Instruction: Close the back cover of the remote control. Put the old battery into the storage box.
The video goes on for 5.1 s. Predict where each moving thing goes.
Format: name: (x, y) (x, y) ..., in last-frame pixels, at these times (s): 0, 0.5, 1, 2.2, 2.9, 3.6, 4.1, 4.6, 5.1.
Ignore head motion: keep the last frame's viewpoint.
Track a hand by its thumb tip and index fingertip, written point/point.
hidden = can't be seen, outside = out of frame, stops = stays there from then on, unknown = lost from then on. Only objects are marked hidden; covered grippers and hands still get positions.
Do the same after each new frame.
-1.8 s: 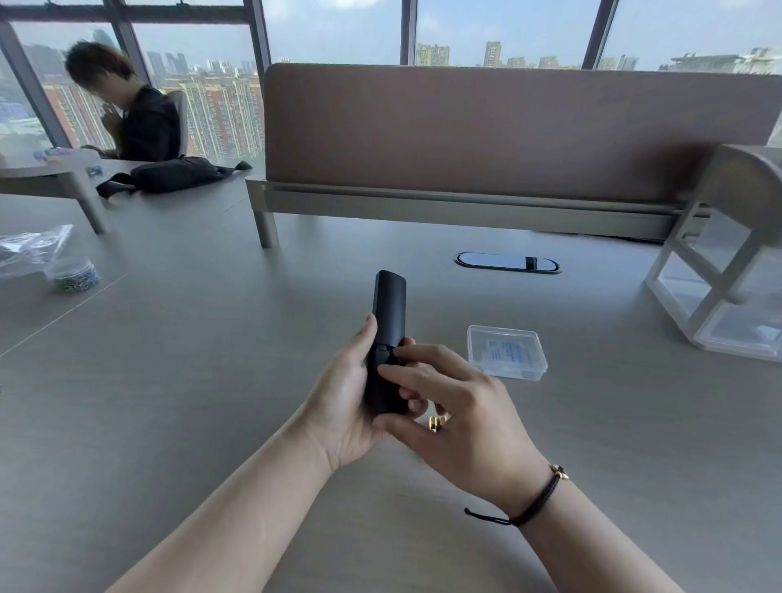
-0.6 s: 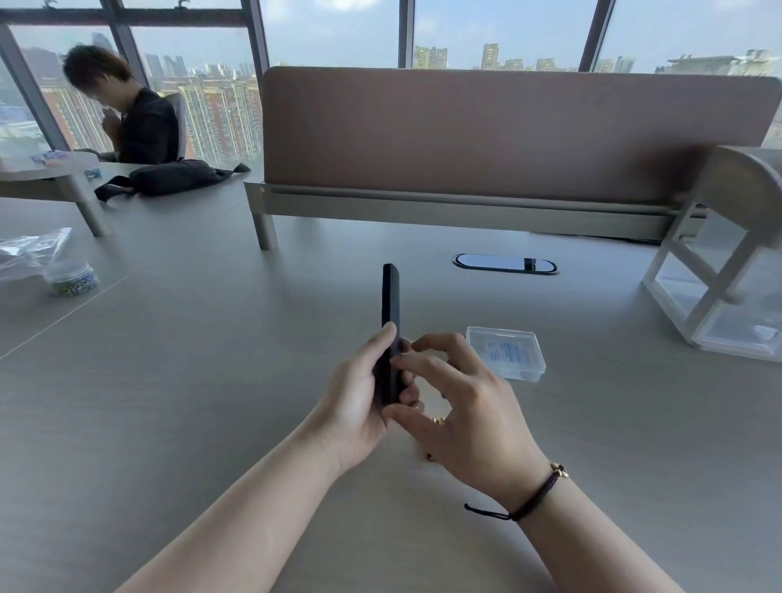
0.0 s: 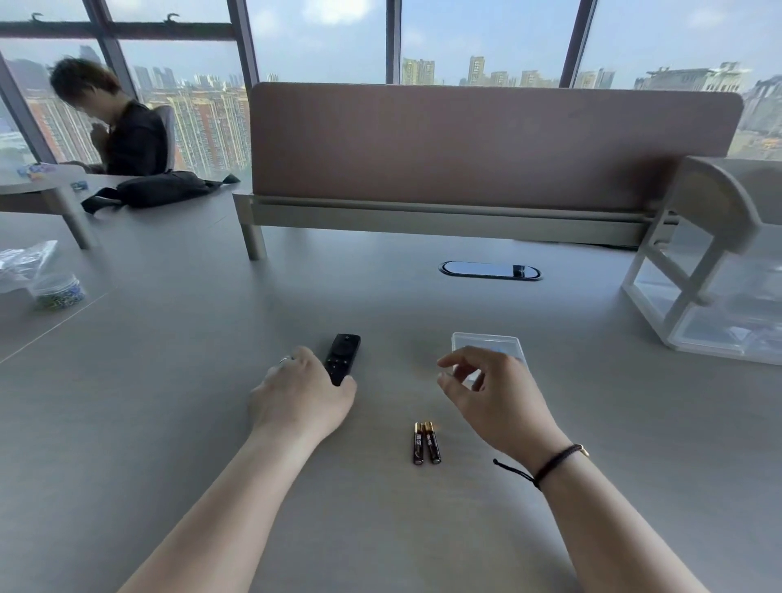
black remote control: (330, 379) (330, 378) (330, 378) (366, 361) (405, 384) (416, 392) (421, 398) (404, 396) (379, 377)
left hand: (341, 370)/(306, 369) (487, 431)/(438, 390) (456, 412)/(430, 414) (381, 338)/(394, 345) (418, 372)/(427, 377) (425, 388)/(441, 388) (429, 390)/(450, 384) (417, 348)/(436, 396) (389, 334)/(413, 360)
right hand: (440, 377)/(439, 369) (480, 351)/(496, 320) (460, 379)/(480, 335) (418, 365)/(420, 375) (426, 358)/(411, 356) (430, 358)/(423, 365) (437, 362)/(433, 367) (426, 362)/(411, 379) (427, 346)/(408, 345)

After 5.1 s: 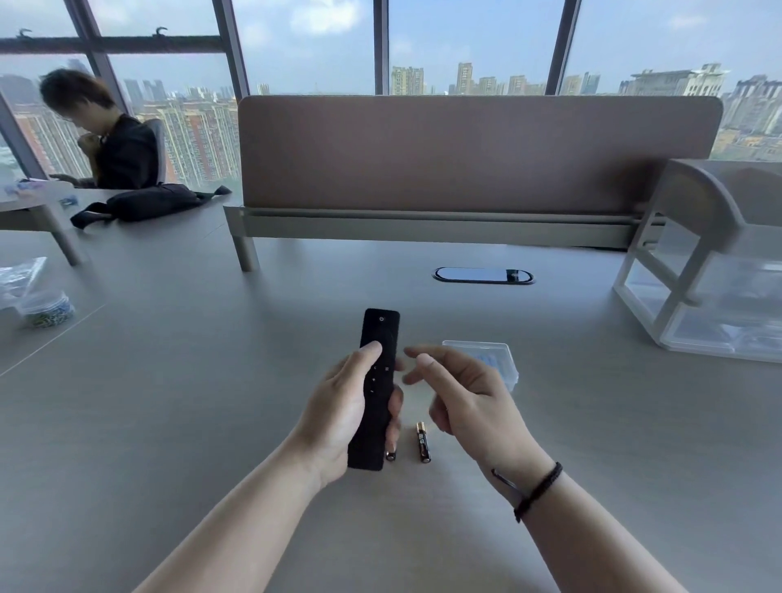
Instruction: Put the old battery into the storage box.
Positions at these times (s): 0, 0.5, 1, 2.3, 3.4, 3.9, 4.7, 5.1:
black remote control: (373, 389) (318, 390) stops
pair of black and gold batteries: (408, 443) (408, 443) (408, 443) (380, 393) hidden hidden hidden (389, 387)
small clear plastic storage box: (480, 364) (480, 364) (480, 364) (480, 364) (423, 381) (446, 374) (448, 402) (430, 411)
left hand: (382, 345)/(407, 371) (334, 381)/(317, 352) (458, 425)/(407, 389) (382, 363)/(396, 370) (417, 364)/(385, 385) (436, 394)/(431, 392) (376, 381)/(390, 364) (396, 390)/(392, 355)
right hand: (420, 356)/(401, 355) (425, 373)/(418, 376) (434, 383)/(440, 398) (453, 396)/(483, 339) (416, 380)/(411, 384) (451, 339)/(440, 351) (467, 337)/(468, 366) (447, 347)/(445, 373)

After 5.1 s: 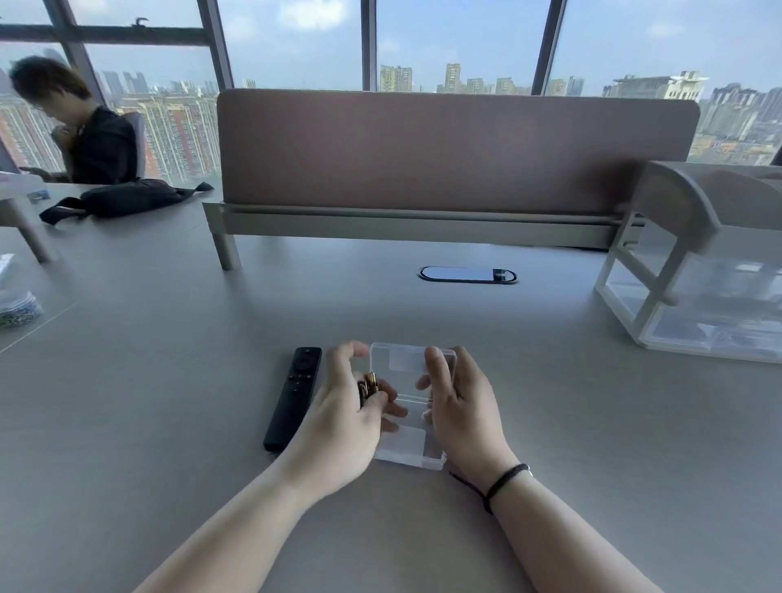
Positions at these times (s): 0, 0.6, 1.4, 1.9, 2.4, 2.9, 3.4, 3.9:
black remote control: (293, 397) (293, 397) (293, 397) (293, 397) (293, 397) (293, 397) (317, 396) (342, 413)
pair of black and gold batteries: (368, 389) (392, 428) (407, 420) (396, 413) (395, 414) (424, 378) stops
small clear plastic storage box: (412, 412) (411, 412) (423, 404) (416, 410) (412, 407) (442, 373) stops
left hand: (377, 391)/(373, 356) (410, 419)/(411, 397) (428, 455)/(398, 346) (415, 444)/(400, 400) (415, 441)/(400, 406) (384, 394)/(373, 362) (342, 389)/(333, 376) (363, 391)/(352, 380)
right hand: (429, 347)/(427, 374) (429, 345)/(427, 372) (446, 340)/(431, 363) (413, 406)/(409, 391) (403, 431)/(397, 387) (434, 392)/(429, 351) stops

